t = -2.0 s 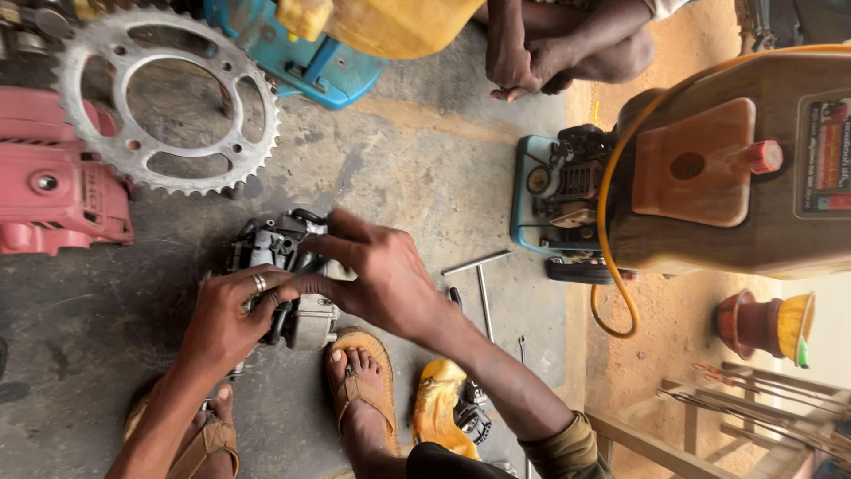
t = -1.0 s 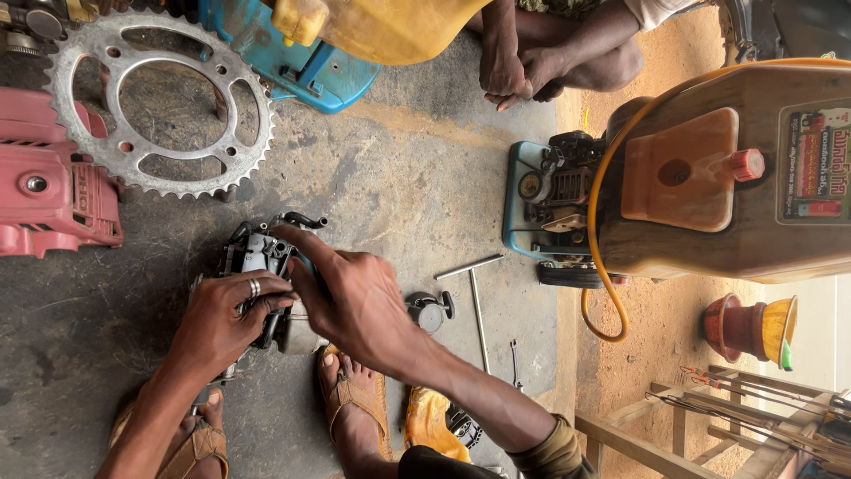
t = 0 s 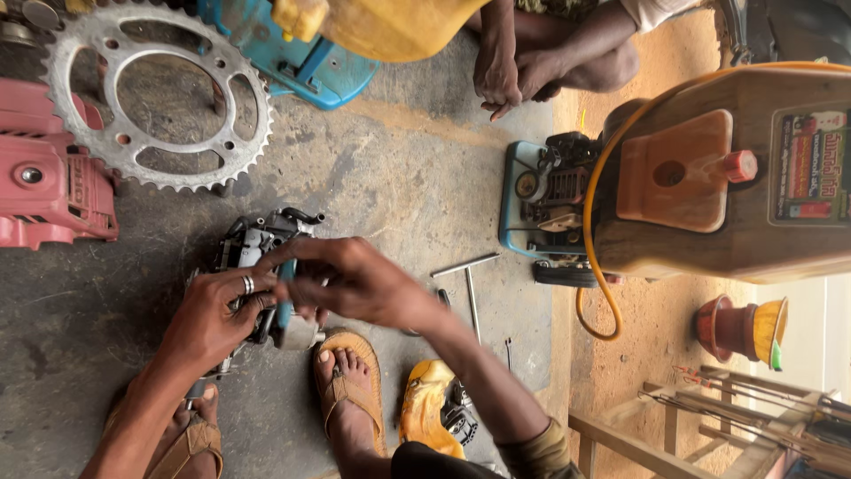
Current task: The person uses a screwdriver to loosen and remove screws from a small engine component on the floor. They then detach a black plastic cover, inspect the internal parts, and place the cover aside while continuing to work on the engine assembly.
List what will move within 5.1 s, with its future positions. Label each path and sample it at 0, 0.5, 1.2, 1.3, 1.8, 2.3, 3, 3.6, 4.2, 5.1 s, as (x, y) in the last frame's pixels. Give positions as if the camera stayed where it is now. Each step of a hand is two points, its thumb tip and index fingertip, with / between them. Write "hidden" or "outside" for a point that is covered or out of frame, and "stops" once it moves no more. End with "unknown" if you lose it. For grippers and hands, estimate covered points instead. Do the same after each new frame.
teal T-handle screwdriver: (285, 290) (296, 289) (283, 293) (293, 280) (298, 260) (302, 271) (267, 276) (270, 306) (278, 287) (292, 289)
right hand: (270, 299)/(250, 274) (279, 307)/(278, 269) (260, 295)/(249, 272) (269, 283)/(267, 259) (275, 267)/(281, 238) (287, 283)/(279, 241) (262, 290)/(264, 259) (267, 305)/(257, 281) (272, 289)/(269, 247) (417, 241)/(453, 166)

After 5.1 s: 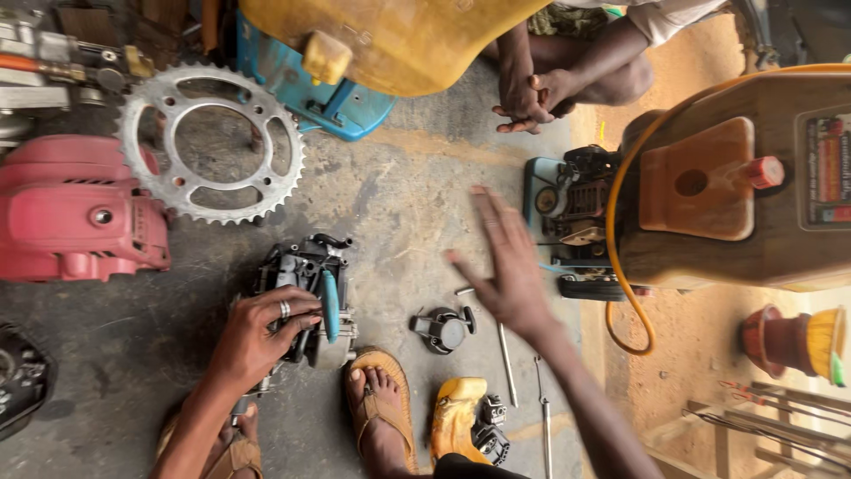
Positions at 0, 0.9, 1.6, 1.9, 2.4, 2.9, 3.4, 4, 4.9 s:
teal T-handle screwdriver: (328, 305) (330, 308) (321, 299) (296, 282) (317, 299) (291, 280) (295, 294) (301, 312) (287, 315)
small metal engine assembly: (295, 306) (295, 306) (295, 306) (295, 306) (299, 296) (297, 299) (293, 287) (295, 303) (299, 300)
left hand: (310, 319)/(316, 302) (313, 313)/(317, 300) (316, 313)/(319, 300) (315, 311)/(312, 295) (314, 313)/(310, 297) (305, 333)/(291, 293) (303, 315)/(293, 289) (299, 322)/(296, 291) (307, 332)/(292, 299)
right hand: (445, 258)/(477, 186) (345, 335)/(320, 295) (305, 332)/(294, 288) (317, 292)/(276, 261) (349, 308)/(272, 311) (324, 315)/(314, 299) (291, 284)/(313, 286) (306, 349)/(291, 361) (291, 348)/(290, 364)

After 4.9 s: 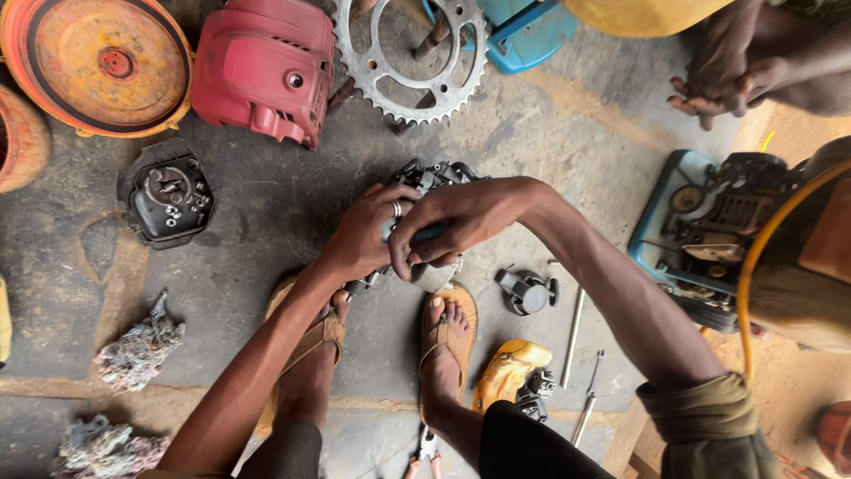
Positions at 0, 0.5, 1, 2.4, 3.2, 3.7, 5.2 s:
teal T-handle screwdriver: (425, 233) (443, 210) (445, 210) (552, 275) (532, 269) (533, 265) (533, 276)
small metal engine assembly: (418, 224) (417, 223) (420, 228) (423, 251) (393, 240) stops
left hand: (421, 255)/(416, 220) (421, 248)/(415, 213) (422, 257)/(421, 210) (365, 253)/(427, 204) (450, 266)/(449, 274) (456, 266)/(454, 269) (496, 270)/(520, 273)
right hand: (421, 264)/(415, 278) (436, 227)/(421, 234) (432, 220)/(421, 223) (553, 278)/(557, 264) (545, 268)/(546, 253) (552, 265)/(544, 248) (559, 289)/(553, 271)

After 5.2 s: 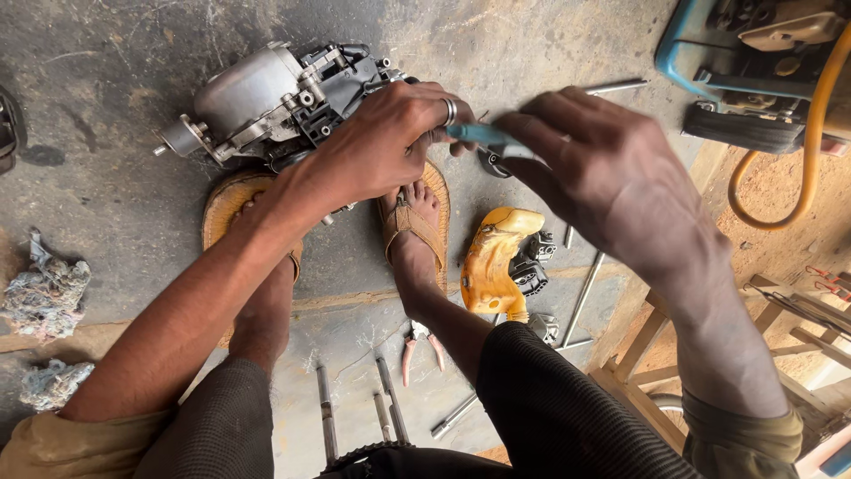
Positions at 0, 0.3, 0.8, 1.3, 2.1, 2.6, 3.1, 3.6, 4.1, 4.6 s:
teal T-handle screwdriver: (476, 134) (491, 129) (480, 135) (493, 136) (488, 122) (480, 125) (484, 115) (483, 125) stops
left hand: (433, 134)/(466, 132) (474, 137)/(471, 122) (449, 130)/(480, 132) (472, 145)/(475, 134) (462, 134)/(467, 127) (455, 131)/(462, 125) (449, 133)/(456, 126) (442, 136)/(452, 126) (468, 133)/(459, 126) (433, 134)/(465, 130)
right hand: (504, 152)/(493, 123) (494, 139)/(493, 171) (508, 156)/(481, 109) (526, 124)/(523, 146) (519, 121)/(525, 123) (512, 129)/(515, 123) (495, 129)/(502, 130) (507, 129)/(503, 130) (511, 127)/(521, 149) (490, 147)/(513, 140)

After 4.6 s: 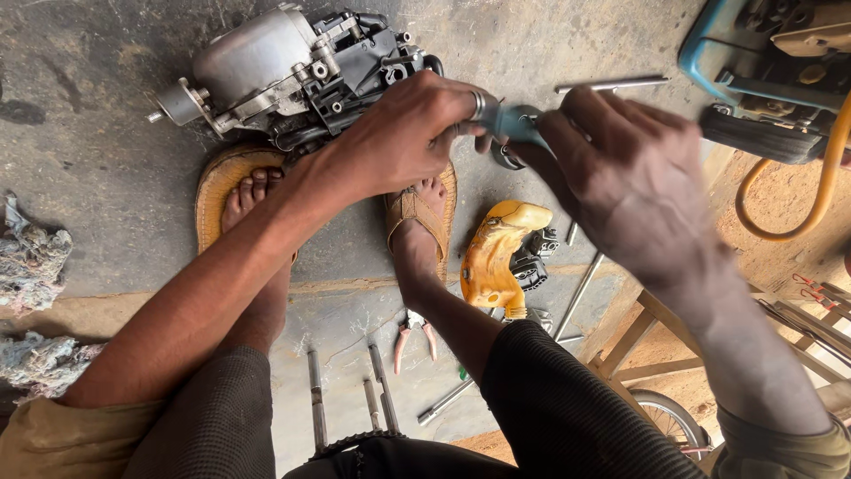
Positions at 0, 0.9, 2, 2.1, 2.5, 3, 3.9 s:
left hand: (456, 126)/(491, 124) (483, 139)/(501, 126) (487, 121)/(486, 110) (485, 122)/(484, 118) (479, 125)/(491, 120) (485, 129)/(491, 118) (459, 122)/(469, 120)
right hand: (523, 144)/(547, 138) (523, 127)/(546, 143) (544, 110)/(533, 84) (562, 93)/(562, 56) (520, 127)/(533, 138) (520, 137)/(534, 155) (525, 127)/(545, 137)

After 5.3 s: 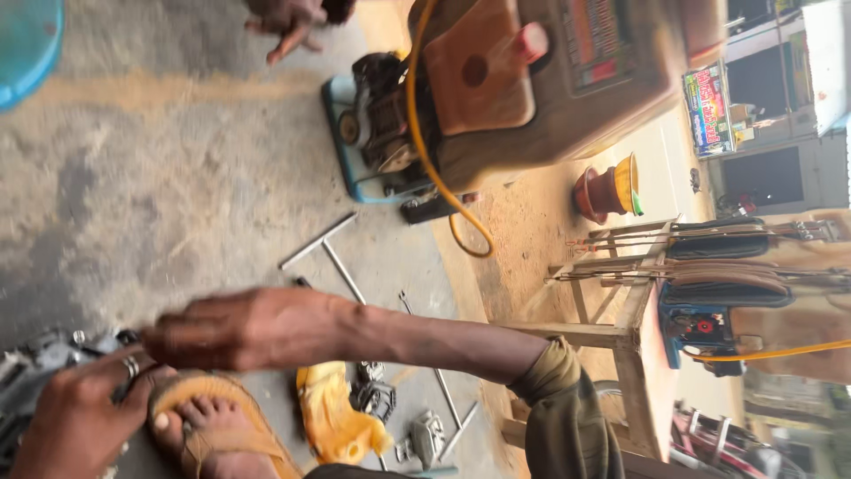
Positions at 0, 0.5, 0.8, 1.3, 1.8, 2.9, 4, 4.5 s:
teal T-handle screwdriver: hidden (133, 330) (153, 340) (180, 351) (127, 379) (160, 367) (203, 337) (181, 388)
small metal engine assembly: (47, 379) (47, 379) (44, 361) (28, 405) (29, 401) (19, 404) (30, 400) (5, 416)
left hand: (167, 371)/(147, 354) (168, 371)/(155, 346) (164, 399)/(133, 352) (154, 374)/(111, 329) (139, 380)/(114, 332) (139, 374)/(108, 330) (159, 372)/(116, 327) (151, 385)/(108, 338)
right hand: (217, 341)/(153, 348) (190, 360)/(135, 326) (216, 334)/(150, 356) (181, 370)/(149, 324) (97, 414)/(125, 399) (229, 333)/(181, 362) (194, 328)/(191, 319) (182, 438)/(146, 417)

